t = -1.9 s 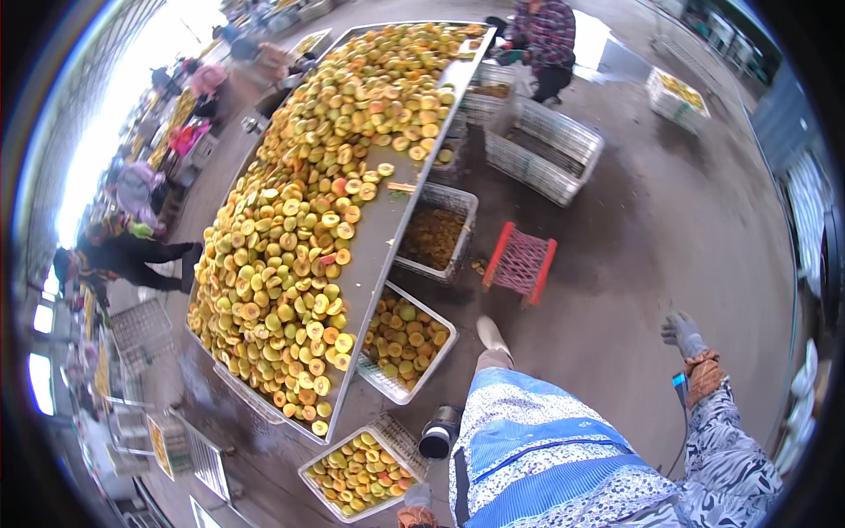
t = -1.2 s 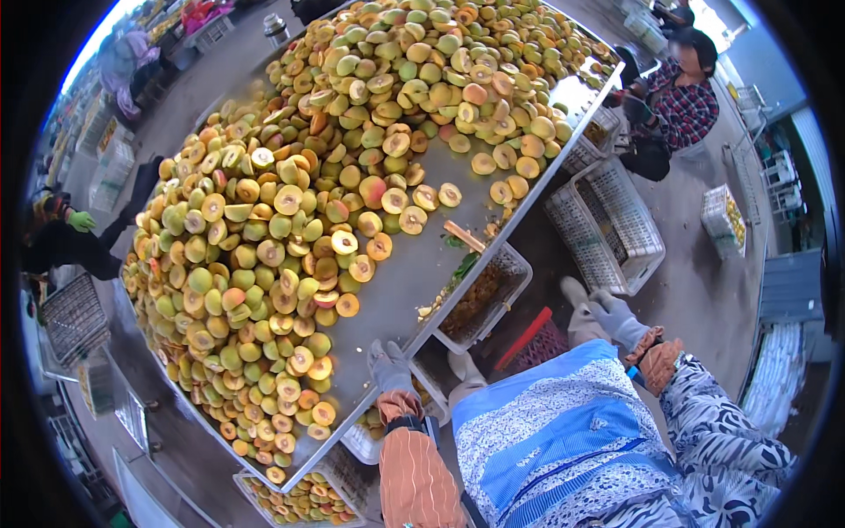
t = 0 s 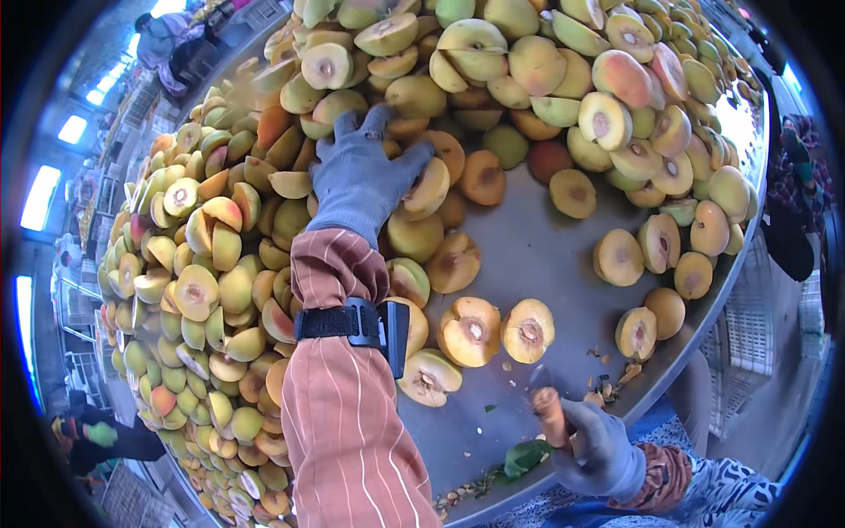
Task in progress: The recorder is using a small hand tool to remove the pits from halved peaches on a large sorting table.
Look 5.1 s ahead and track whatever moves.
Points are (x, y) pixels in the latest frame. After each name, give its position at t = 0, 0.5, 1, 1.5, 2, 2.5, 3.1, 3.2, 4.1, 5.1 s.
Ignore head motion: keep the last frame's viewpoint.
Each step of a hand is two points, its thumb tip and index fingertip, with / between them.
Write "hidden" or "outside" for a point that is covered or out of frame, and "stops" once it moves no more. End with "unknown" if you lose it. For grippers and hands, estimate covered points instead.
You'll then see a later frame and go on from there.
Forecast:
wooden-handled pitting tool: (549, 413) (662, 455) (666, 434) (654, 397) (655, 415) (614, 470) (617, 373) (624, 364) (616, 384) (536, 496)
white crate of peach pits: (524, 439) (524, 439) (524, 439) (524, 439) (524, 439) (524, 439) (511, 425) (512, 420) (512, 420) (532, 469)
orange peach half: hidden (467, 234) (467, 234) (504, 231) (522, 467) (586, 475) (481, 474) (477, 477) (466, 492) (507, 489)
left hand: (428, 154)/(388, 115) (476, 351)/(439, 306) (452, 341)/(418, 274) (523, 263)/(508, 215) (552, 481)/(538, 481) (603, 491)/(578, 484) (475, 492)/(482, 473) (471, 496)/(479, 476) (469, 504)/(457, 494) (491, 515)/(498, 488)
right hand: (558, 451)/(563, 404) (659, 485)/(652, 450) (651, 459)/(647, 444) (639, 419)/(634, 406) (644, 435)/(640, 426) (608, 494)/(594, 471) (599, 394)/(601, 381) (608, 382)/(612, 368) (607, 389)/(602, 385) (549, 506)/(554, 490)

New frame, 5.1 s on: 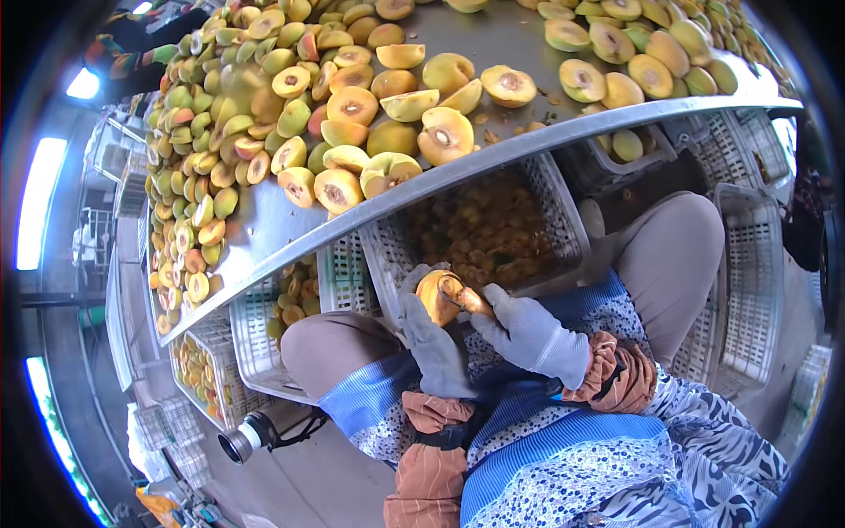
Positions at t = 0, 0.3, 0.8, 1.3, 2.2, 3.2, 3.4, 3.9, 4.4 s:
wooden-handled pitting tool: (465, 297) (472, 304) (463, 303) (480, 301) (526, 246) (504, 257) (515, 244) (470, 276) (475, 274)
orange peach half: (437, 294) (442, 299) (438, 287) (460, 279) (377, 276) hidden hidden hidden hidden
yellow-green peach half: (389, 176) (389, 176) (389, 176) (389, 176) (389, 176) (354, 166) (358, 235) (438, 260) (451, 259)
left hand: (404, 299)/(426, 275) (418, 302)/(430, 272) (409, 274)/(433, 262) (453, 255)/(473, 261) (382, 277)/(357, 263) (363, 181)/(348, 162) (319, 235)/(362, 197) (385, 256)/(426, 230) (412, 245)/(434, 229)
right hand: (477, 320)/(489, 306) (479, 329)/(495, 313) (468, 329)/(480, 305) (481, 323)/(489, 301) (519, 266)/(532, 257) (498, 277)/(503, 276) (507, 266)/(503, 264) (475, 300)/(487, 284) (477, 302)/(488, 279)

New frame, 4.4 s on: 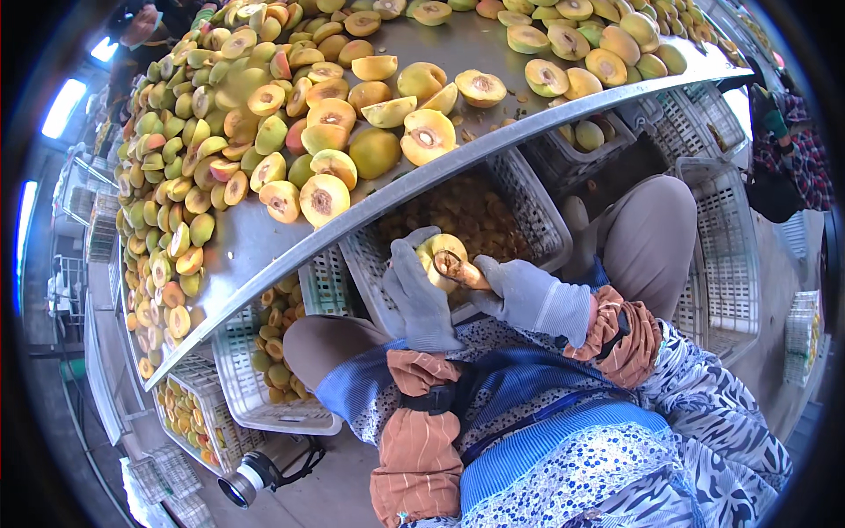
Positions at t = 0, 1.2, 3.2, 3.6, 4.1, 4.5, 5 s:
wooden-handled pitting tool: (465, 272) (470, 250) (460, 284) stops
yellow peach half: (323, 199) (435, 248) (438, 275) (441, 276) (443, 267) stops
left hand: (402, 249)/(419, 233) (426, 247)/(420, 234) (413, 265)/(431, 252) (419, 263)/(434, 252) (407, 253)/(439, 246) (418, 235)/(442, 243) (419, 245)/(443, 243)
right hand: (471, 299)/(477, 275) (461, 277)/(459, 264) (458, 310)/(464, 289) (462, 315)/(467, 294) (464, 311)/(465, 288) (461, 311)/(458, 285) (454, 307)/(448, 286)

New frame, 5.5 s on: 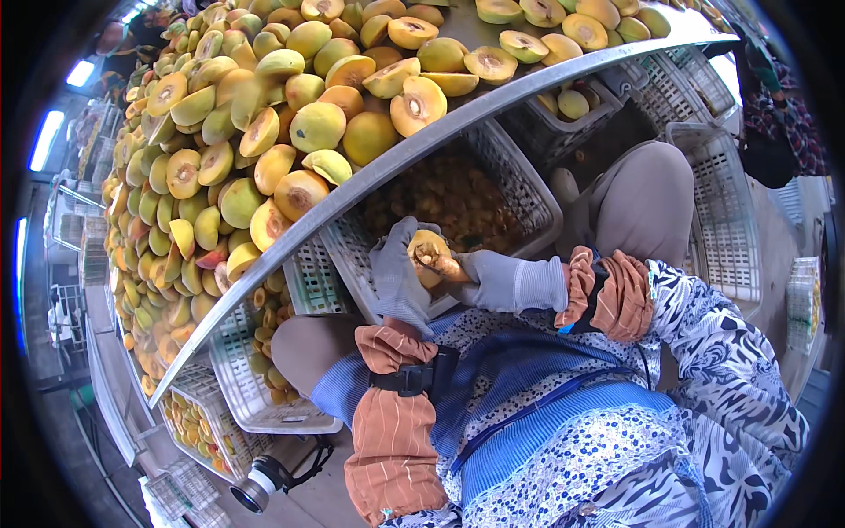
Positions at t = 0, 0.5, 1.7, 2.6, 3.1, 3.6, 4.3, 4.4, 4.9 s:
wooden-handled pitting tool: (448, 267) (441, 270) (440, 268) (447, 272) (449, 285) (482, 207) (451, 234) (488, 212) (483, 225)
yellow peach half: (426, 253) (419, 249) (421, 241) (437, 249) (439, 260) (379, 261) (398, 280) (363, 298) hidden
left hand: (409, 223)/(424, 231) (403, 230)/(419, 232) (395, 227)/(414, 225) (417, 222)/(450, 230) (421, 232)/(455, 250) (335, 257)/(361, 238) (382, 277)/(348, 263) (367, 301)/(324, 289) (247, 352)/(240, 349)
right hand: (455, 299)/(444, 272) (439, 295)/(429, 275) (447, 296)/(447, 297) (444, 296)/(462, 302) (450, 308)/(473, 314) (486, 220)/(500, 209) (464, 250)/(470, 232) (481, 232)/(487, 219) (484, 242)/(489, 238)

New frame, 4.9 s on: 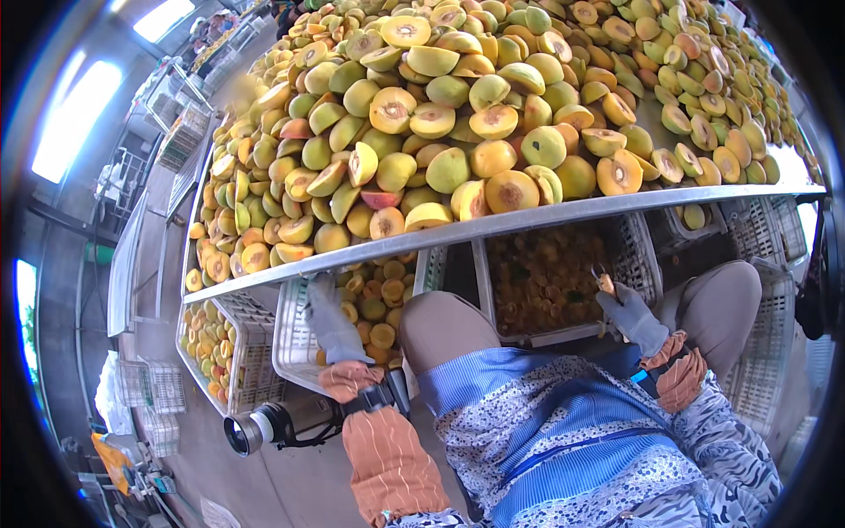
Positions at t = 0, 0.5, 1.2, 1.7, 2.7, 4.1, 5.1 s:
wooden-handled pitting tool: (605, 284) (610, 290) (596, 295) (583, 299) (565, 299) (566, 318) (580, 316)
yellow peach half: (428, 218) (430, 214) (572, 273) (570, 281) (564, 273) (567, 294) (574, 287)
left hand: (335, 297)/(327, 291) (440, 215)/(419, 192) (542, 266)/(553, 251) (547, 267)/(555, 261) (541, 266)/(552, 260) (550, 263)/(565, 282) (555, 255)/(574, 273)
right hand: (602, 297)/(603, 297) (601, 302)/(599, 296) (594, 314)/(589, 315) (579, 317)/(579, 314) (559, 317)/(558, 311) (563, 341)/(563, 347) (577, 326)/(596, 346)

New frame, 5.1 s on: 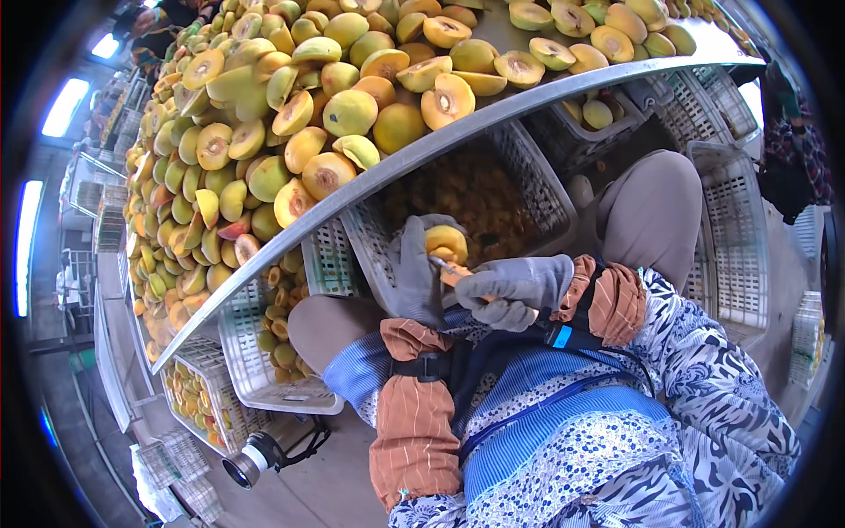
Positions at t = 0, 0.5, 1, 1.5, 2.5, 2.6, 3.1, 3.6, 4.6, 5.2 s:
wooden-handled pitting tool: (458, 277) (479, 226) (506, 232) (481, 225) (455, 247) (455, 248) (461, 262) (456, 270) (489, 219) (462, 247)
orange peach half with dark pit: (329, 174) (329, 174) (337, 172) (352, 224) (426, 231) (427, 232) (441, 234) (436, 242) hidden hidden
yellow peach half with red center: (294, 203) (294, 203) (294, 203) (294, 203) (294, 203) (294, 203) (294, 203) (294, 203) (301, 191) (394, 240)
left hand: (412, 219)/(448, 227) (215, 302)/(208, 294) (336, 182)/(320, 155) (321, 227)/(346, 198) (383, 247)/(405, 214) (383, 242)/(407, 212) (388, 225)/(419, 211) (379, 228)/(426, 225) (311, 192)/(285, 210) (337, 244)/(372, 208)
right hand: (458, 289)/(490, 305) (487, 244)/(502, 238) (506, 246)/(521, 242) (484, 252)/(482, 253) (455, 270)/(459, 260) (456, 272)/(461, 260) (469, 291)/(463, 268) (455, 293)/(458, 287) (492, 234)/(503, 219) (465, 275)/(464, 267)

